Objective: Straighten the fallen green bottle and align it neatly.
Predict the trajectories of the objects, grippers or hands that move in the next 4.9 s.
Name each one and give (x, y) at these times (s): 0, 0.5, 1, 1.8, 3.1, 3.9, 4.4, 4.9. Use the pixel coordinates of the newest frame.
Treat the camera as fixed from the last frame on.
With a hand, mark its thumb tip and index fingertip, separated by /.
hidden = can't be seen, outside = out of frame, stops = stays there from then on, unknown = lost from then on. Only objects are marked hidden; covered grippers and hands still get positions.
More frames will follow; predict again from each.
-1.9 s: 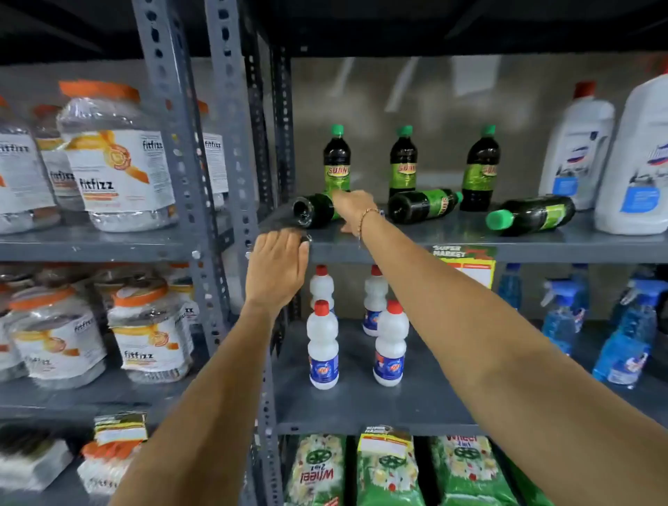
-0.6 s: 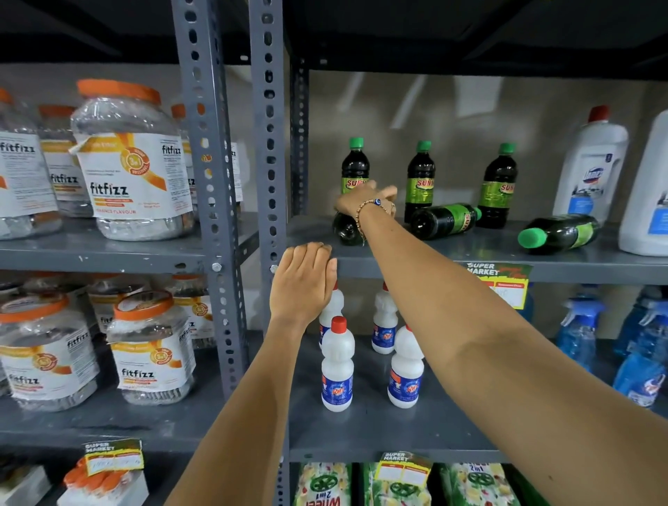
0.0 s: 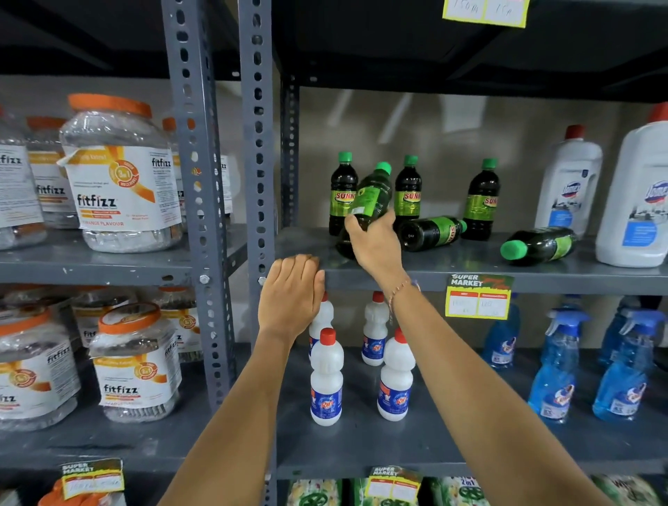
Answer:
dark green Sunny bottle: (366, 207) (345, 202) (346, 203) (348, 203) stops
left hand: (318, 266)/(308, 264) (320, 266)/(308, 263) (317, 266)/(308, 263) (317, 267)/(308, 264) (318, 269)/(309, 265) (326, 250)/(316, 265) (342, 245)/(337, 234) (348, 249)/(338, 229)
right hand: (350, 216)/(381, 214) (324, 240)/(355, 222) (336, 239)/(364, 222) (331, 248)/(370, 219) (332, 251)/(359, 229) (329, 255)/(358, 230) (349, 248)/(355, 234) (355, 248)/(355, 237)

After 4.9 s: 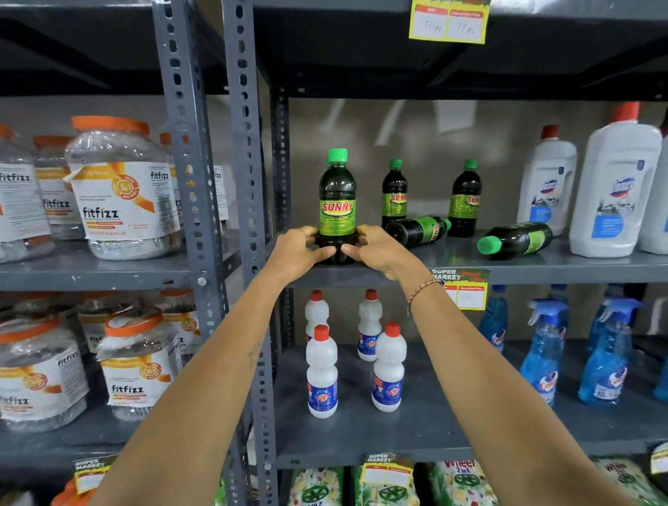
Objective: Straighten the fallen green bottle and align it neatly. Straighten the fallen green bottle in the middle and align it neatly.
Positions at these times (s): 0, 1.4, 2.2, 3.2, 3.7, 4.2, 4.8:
dark green Sunny bottle: (416, 231) (416, 231) (420, 233) (420, 213) (418, 208) stops
left hand: (334, 249)/(325, 232) (394, 280)/(385, 265) (397, 273)/(383, 261) stops
right hand: (342, 249)/(342, 238) (418, 207)/(449, 227) (415, 215)/(428, 218) (407, 215)/(419, 220) (408, 242)/(412, 222) (413, 245)/(426, 216) (408, 245)/(431, 217)

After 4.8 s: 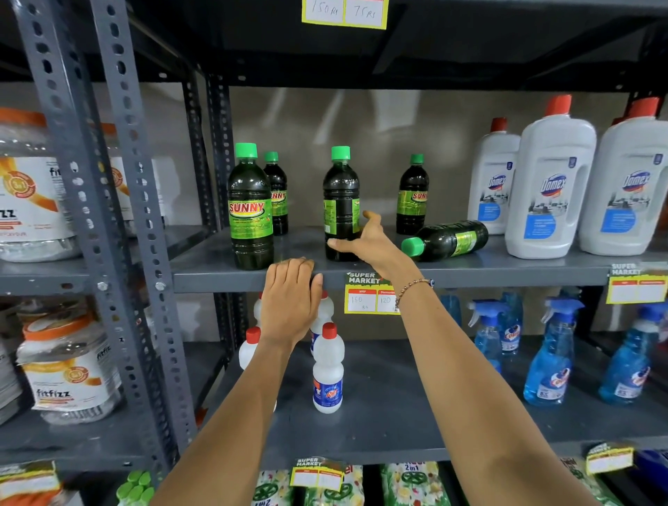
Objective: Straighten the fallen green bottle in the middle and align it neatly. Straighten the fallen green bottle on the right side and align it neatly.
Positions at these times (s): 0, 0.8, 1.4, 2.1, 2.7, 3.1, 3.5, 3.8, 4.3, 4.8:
left hand: (314, 273)/(306, 268) (314, 274)/(307, 268) (315, 274)/(308, 267) (315, 274)/(308, 267) (325, 249)/(314, 256) (340, 240)/(329, 239) (340, 242)/(329, 233) (341, 246)/(330, 233) (328, 232)/(319, 232) (420, 261)/(408, 246)
right hand: (330, 247)/(363, 216) (327, 249)/(357, 225) (331, 252)/(345, 238) (331, 252)/(351, 234) (335, 246)/(356, 234) (349, 250)/(356, 237) (352, 252)/(358, 235) (356, 256)/(357, 239) (367, 251)/(373, 235) (477, 243)/(464, 207)

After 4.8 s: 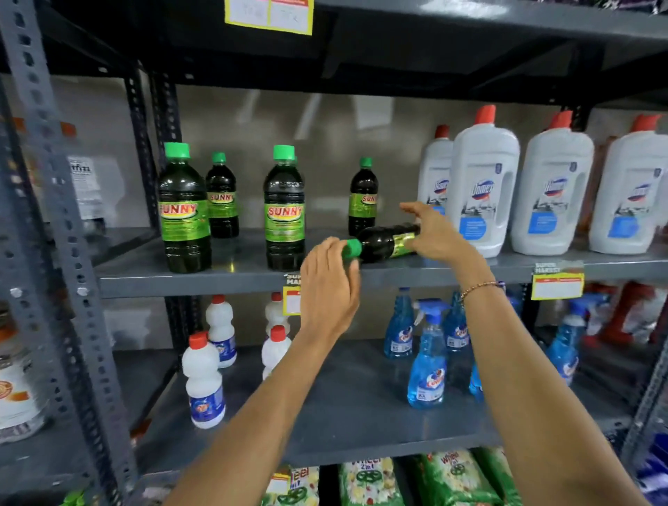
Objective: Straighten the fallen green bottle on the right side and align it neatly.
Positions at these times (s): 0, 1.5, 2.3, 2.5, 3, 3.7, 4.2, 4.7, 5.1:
dark green Sunny bottle: (388, 242) (376, 210) (380, 207) (385, 207) (381, 209) stops
left hand: (352, 263)/(343, 248) (349, 259)/(341, 266) stops
right hand: (411, 245)/(401, 210) (369, 231)/(389, 207) (371, 255)/(397, 218) (368, 253)/(397, 220) (371, 246)/(402, 219) (365, 252)/(376, 239) (364, 258)/(377, 241) (361, 256)/(383, 238) (361, 254)/(388, 235)

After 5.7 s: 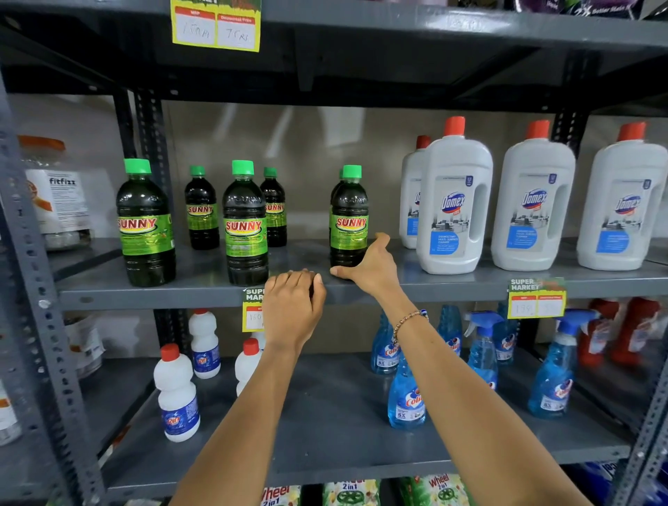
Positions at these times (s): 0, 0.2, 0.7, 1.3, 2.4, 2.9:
left hand: (314, 277)/(310, 287) (318, 268)/(308, 280) (346, 264)/(338, 254) (346, 270)/(338, 256) (348, 271)/(342, 257) (322, 266)/(316, 257)
right hand: (332, 270)/(372, 238) (336, 269)/(366, 248) (354, 269)/(362, 252) (357, 272)/(362, 254) (366, 271)/(366, 256) (353, 266)/(357, 264)

